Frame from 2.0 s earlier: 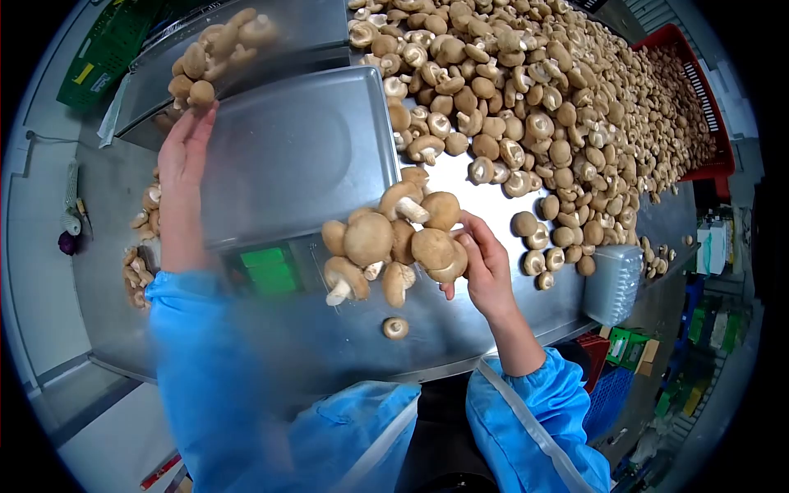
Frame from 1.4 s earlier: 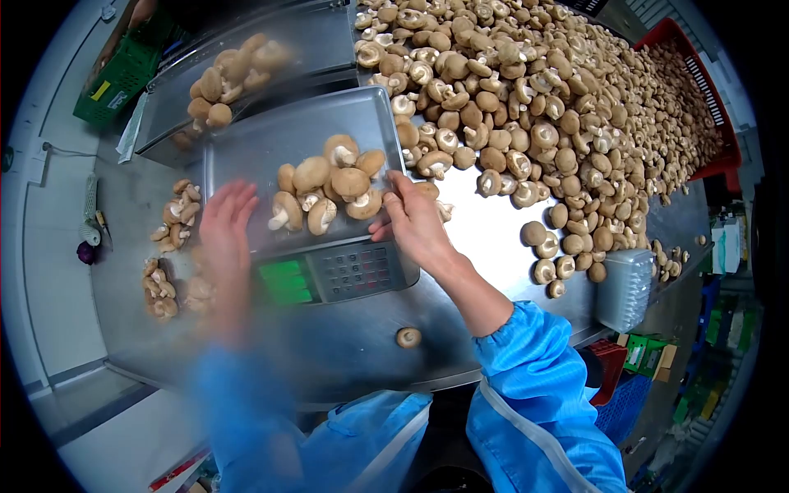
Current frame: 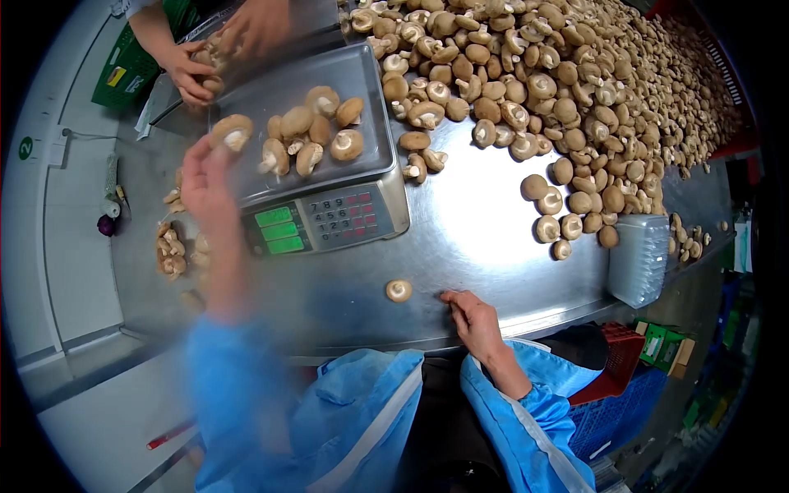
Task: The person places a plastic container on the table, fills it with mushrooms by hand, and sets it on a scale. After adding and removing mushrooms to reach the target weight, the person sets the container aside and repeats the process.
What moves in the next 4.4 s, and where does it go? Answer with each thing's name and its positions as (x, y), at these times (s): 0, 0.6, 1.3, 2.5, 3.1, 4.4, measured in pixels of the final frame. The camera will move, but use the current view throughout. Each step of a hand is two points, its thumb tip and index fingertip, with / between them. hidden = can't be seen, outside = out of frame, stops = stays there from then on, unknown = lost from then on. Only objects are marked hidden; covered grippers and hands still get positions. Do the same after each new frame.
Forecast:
stack of clear plastic trays: (639, 259) (639, 259) (639, 259) (645, 244) (636, 242) (642, 250)
small round mushroom: (398, 290) (398, 290) (398, 290) (499, 249) hidden (445, 208)
left hand: (214, 148)/(218, 134) (326, 138)/(324, 109) (393, 286)/(409, 265) (491, 282)/(516, 251) (480, 215)/(478, 177) (472, 267)/(471, 214)
right hand: (457, 308)/(447, 297) (458, 286)/(451, 277) (457, 288)/(449, 277) (646, 263)/(673, 260) (629, 267)/(667, 256) (624, 294)/(661, 281)

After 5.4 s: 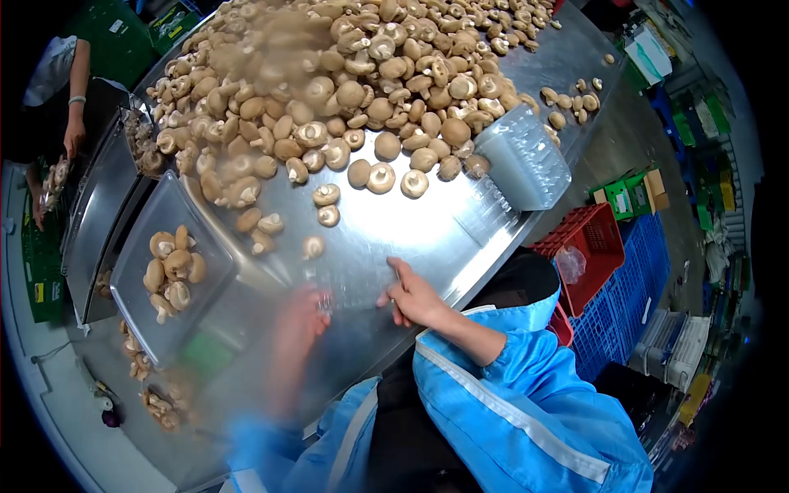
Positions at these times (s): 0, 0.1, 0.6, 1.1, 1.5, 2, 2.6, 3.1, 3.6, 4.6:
clear plastic mushroom tray: (357, 283) (349, 254) (328, 147) (358, 256) (363, 278) (359, 276) (359, 276) (359, 276) (359, 276) (352, 287)
round brown mushroom: hidden hidden hidden hidden (363, 166) (363, 166) (367, 199) (372, 281) (369, 281) hidden
brown mushroom with white stem: hidden hidden hidden (283, 244) (283, 244) (280, 239) (285, 250) (341, 267) (334, 275) hidden
round brown mushroom: hidden hidden hidden (423, 159) (423, 159) (423, 159) (423, 159) (423, 159) (404, 191) (356, 275)
small pale mushroom: hidden hidden hidden (414, 183) (414, 183) (414, 183) (414, 183) (414, 183) (410, 184) (401, 222)
left hand: (312, 306)/(310, 285) (306, 270)/(303, 253) (294, 164)/(289, 147) (320, 285)/(315, 262) (329, 310)/(319, 290) (286, 243)/(270, 221) (293, 251)/(283, 238) (339, 274)/(338, 254) (323, 272)/(322, 249) (334, 291)/(320, 262)
right hand: (394, 290)/(389, 262) (389, 258)/(384, 235) (367, 140)/(360, 130) (403, 255)/(396, 247) (417, 289)/(408, 262) (400, 226)/(399, 205) (376, 220)/(369, 187) (382, 290)/(373, 260) (415, 190)/(408, 164) (362, 296)/(352, 260)

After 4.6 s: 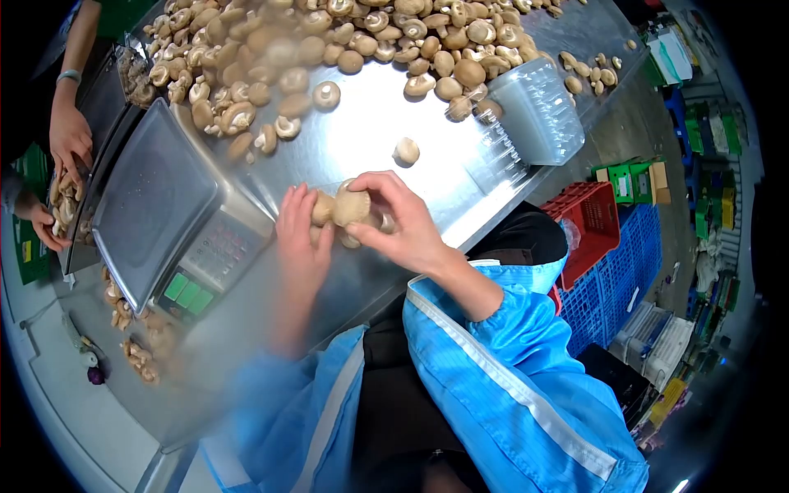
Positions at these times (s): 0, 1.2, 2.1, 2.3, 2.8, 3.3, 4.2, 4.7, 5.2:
clear plastic mushroom tray: (345, 222) (258, 203) (148, 204) stops
round brown mushroom: (351, 206) (128, 202) stops
small pale mushroom: (406, 152) (406, 152) hidden hidden (318, 243) (131, 248) (138, 232) hidden hidden
left hand: (325, 224)/(313, 191) (217, 252)/(201, 222) (121, 295)/(115, 287) (127, 287)/(122, 278) (259, 264)/(281, 245) (150, 262)/(112, 257) (153, 247)/(124, 234) (128, 275)/(102, 276) (117, 216)/(109, 194)
right hand: (357, 228)/(349, 186) (332, 207)/(320, 168) (359, 185)/(345, 156) (410, 186)/(392, 161) (286, 283)/(268, 249) (321, 284)/(305, 266) (337, 258)/(327, 250) stops

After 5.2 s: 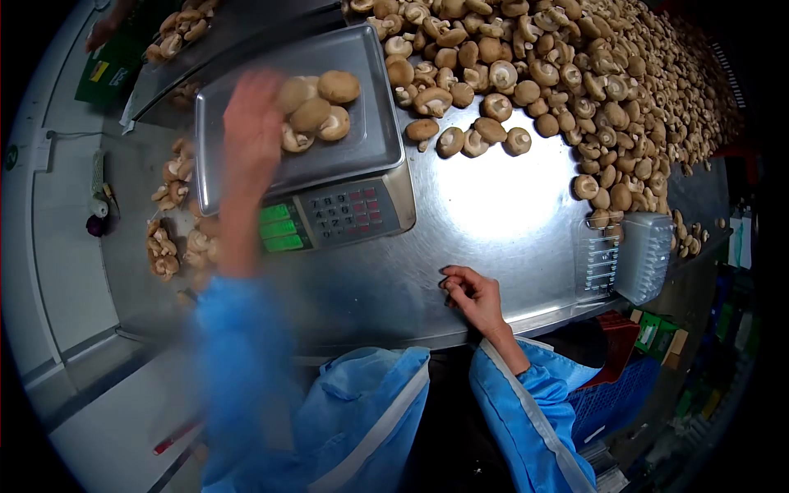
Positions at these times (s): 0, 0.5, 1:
left hand: (272, 107)/(274, 77) (296, 95)/(293, 72) (224, 144)/(227, 116)

